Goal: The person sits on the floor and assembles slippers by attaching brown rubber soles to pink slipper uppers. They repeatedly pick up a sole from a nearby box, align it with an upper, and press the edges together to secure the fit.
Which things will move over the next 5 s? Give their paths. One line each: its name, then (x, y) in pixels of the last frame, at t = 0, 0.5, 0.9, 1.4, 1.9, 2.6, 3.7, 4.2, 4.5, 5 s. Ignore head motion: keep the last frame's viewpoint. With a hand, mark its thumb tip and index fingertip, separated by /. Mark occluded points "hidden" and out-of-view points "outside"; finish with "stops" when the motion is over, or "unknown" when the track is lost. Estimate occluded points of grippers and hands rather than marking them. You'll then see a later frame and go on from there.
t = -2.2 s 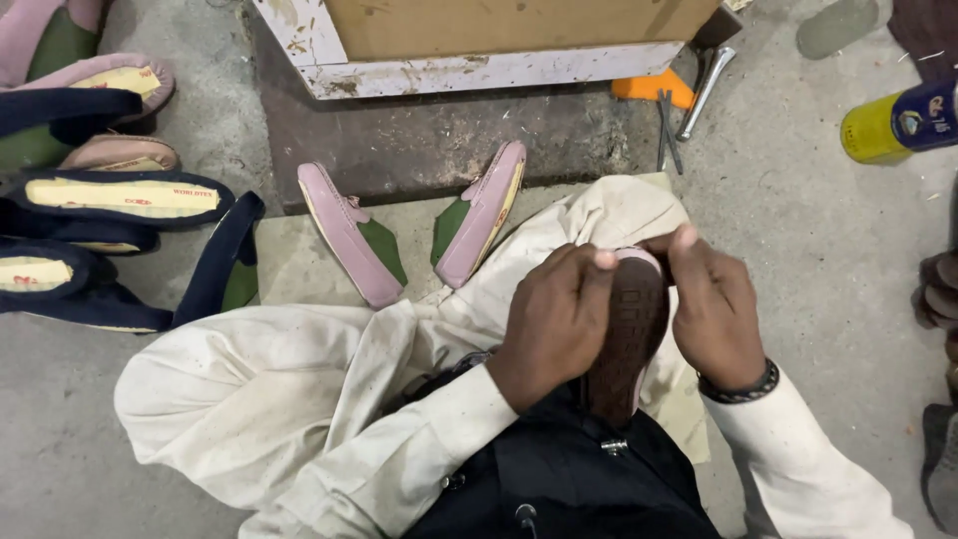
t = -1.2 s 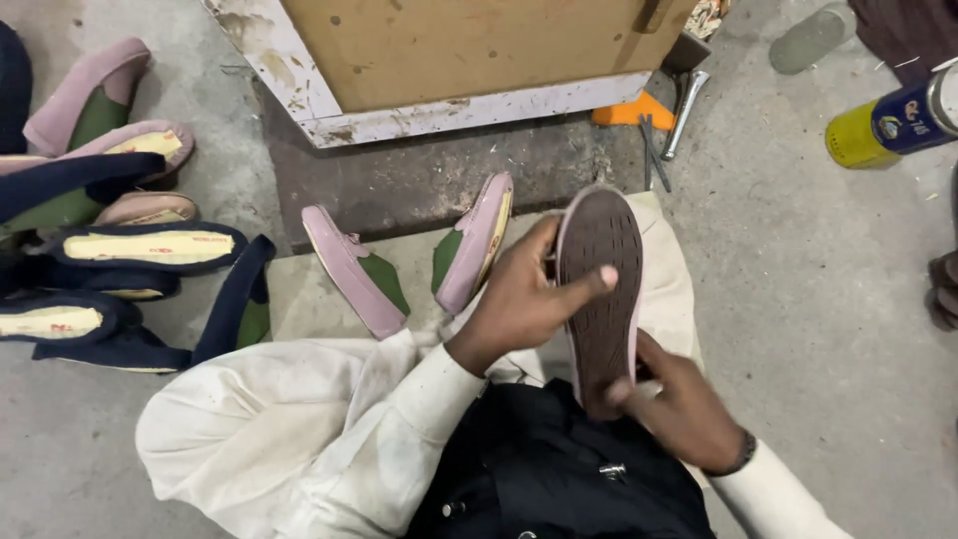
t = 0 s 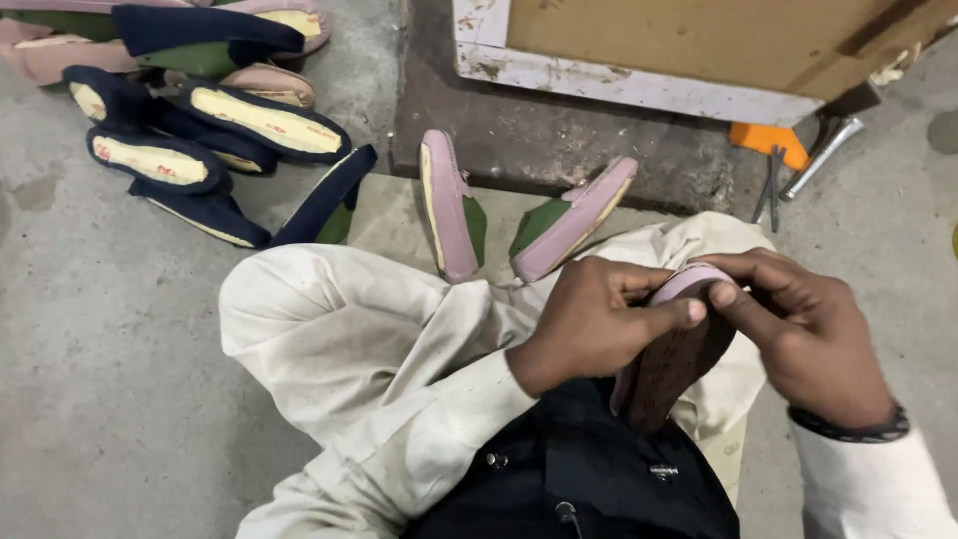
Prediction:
pink slipper with brown sole: (674, 347) (534, 318) (390, 279) (154, 264) (100, 338) (100, 338) hidden hidden hidden hidden
brown rubber sole: hidden hidden hidden hidden hidden hidden outside outside outside (659, 193)
brown wooden box door: (704, 42) (704, 42) (704, 42) (704, 42) (704, 42) (704, 42) hidden hidden hidden (658, 32)
left hand: (700, 311)/(695, 282) (526, 327)/(512, 294) (346, 280)/(329, 291) (133, 324)/(153, 340) (180, 326)/(193, 312) (413, 259)/(408, 251) outside outside outside (638, 172)/(658, 193)
right hand: (714, 287)/(695, 270) (533, 297)/(514, 273) (412, 292)/(387, 239) (195, 340)/(189, 319) (119, 350)/(106, 344) (411, 226)/(391, 233) unknown

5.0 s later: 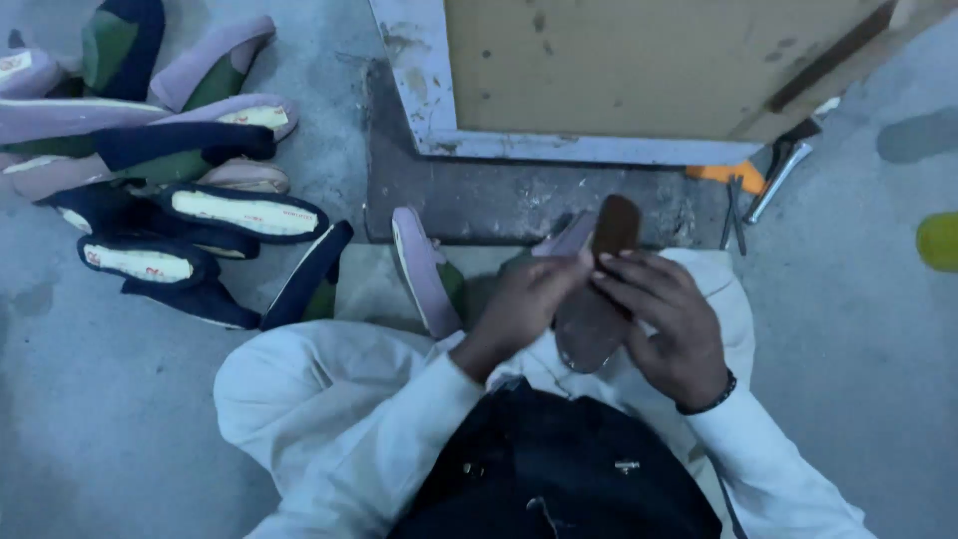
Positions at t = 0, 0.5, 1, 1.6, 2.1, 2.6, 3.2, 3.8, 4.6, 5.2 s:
pink slipper upper: (563, 244) (568, 249) (664, 348) (682, 365) (675, 364) (656, 349) (710, 362) (685, 354) (685, 352) (714, 361)
brown rubber sole: (602, 284) (737, 414) (722, 418) (731, 413) (725, 415) (706, 405) (791, 406) (730, 378) (735, 380) (744, 416)
left hand: (585, 256)/(610, 266) (586, 237)/(552, 184) (682, 318)/(702, 277) (691, 316)/(722, 296) (709, 325)/(716, 304) (682, 324)/(680, 301) (670, 458)/(666, 354) (648, 449)/(651, 353) (685, 439)/(652, 355) (739, 391)/(733, 320)
right hand: (614, 305)/(597, 276) (748, 359)/(738, 327) (725, 384)/(746, 332) (716, 369)/(736, 325) (710, 375)/(730, 328) (679, 398)/(702, 322) (799, 385)/(870, 341) (734, 344)/(775, 315) (740, 352)/(759, 338) (731, 387)/(741, 383)

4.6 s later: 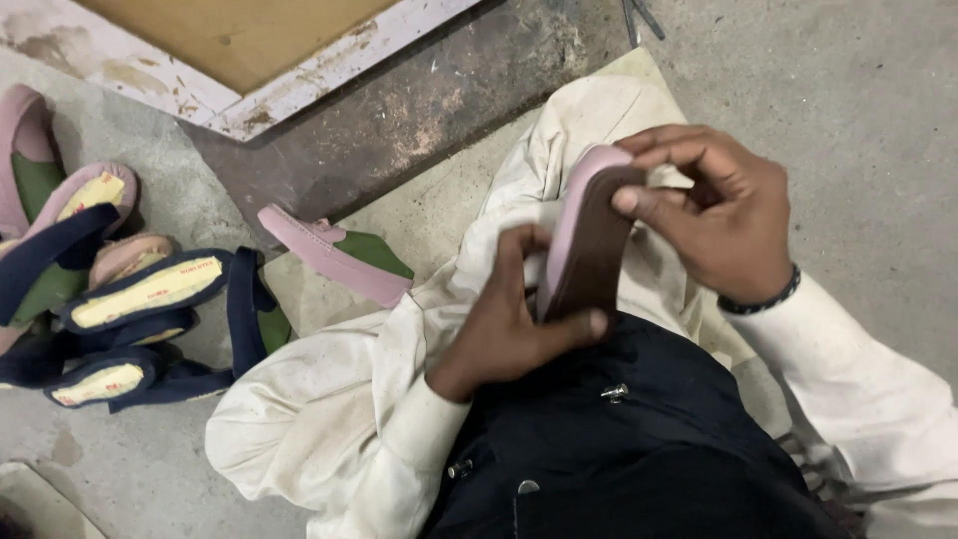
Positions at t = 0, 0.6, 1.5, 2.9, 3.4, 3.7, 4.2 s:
pink slipper upper: (570, 225) (580, 228) (591, 268) (579, 240) (527, 262) (523, 262) (509, 265)
brown rubber sole: (596, 244) (591, 286) (561, 270) (549, 243) (508, 281) (509, 284) (512, 301)
left hand: (599, 320)/(547, 242) (595, 259)/(582, 168) (552, 249)/(552, 227) (608, 290)/(552, 215) (487, 272)/(446, 199) (513, 282)/(462, 211) (506, 268)/(463, 227)
right hand: (621, 195)/(635, 167) (613, 245)/(623, 235) (593, 201)/(592, 155) (544, 171)/(577, 131) (589, 344)/(587, 300) (551, 314)/(565, 288) (521, 280)/(539, 267)

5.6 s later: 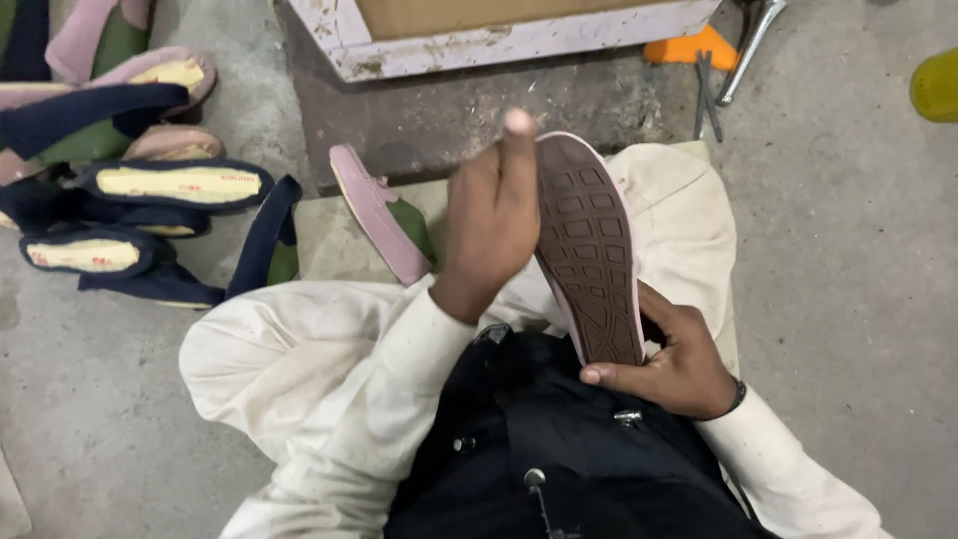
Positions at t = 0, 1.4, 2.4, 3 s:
pink slipper upper: (620, 247) (211, 374) (4, 467) outside
brown rubber sole: (588, 252) (239, 407) (14, 443) outside
left hand: (508, 121)/(544, 187) (459, 298)/(440, 242) (139, 403)/(139, 408) (269, 276)/(279, 257)
right hand: (585, 368)/(603, 264) (470, 274)/(458, 234) (310, 421)/(257, 385) (297, 267)/(305, 272)

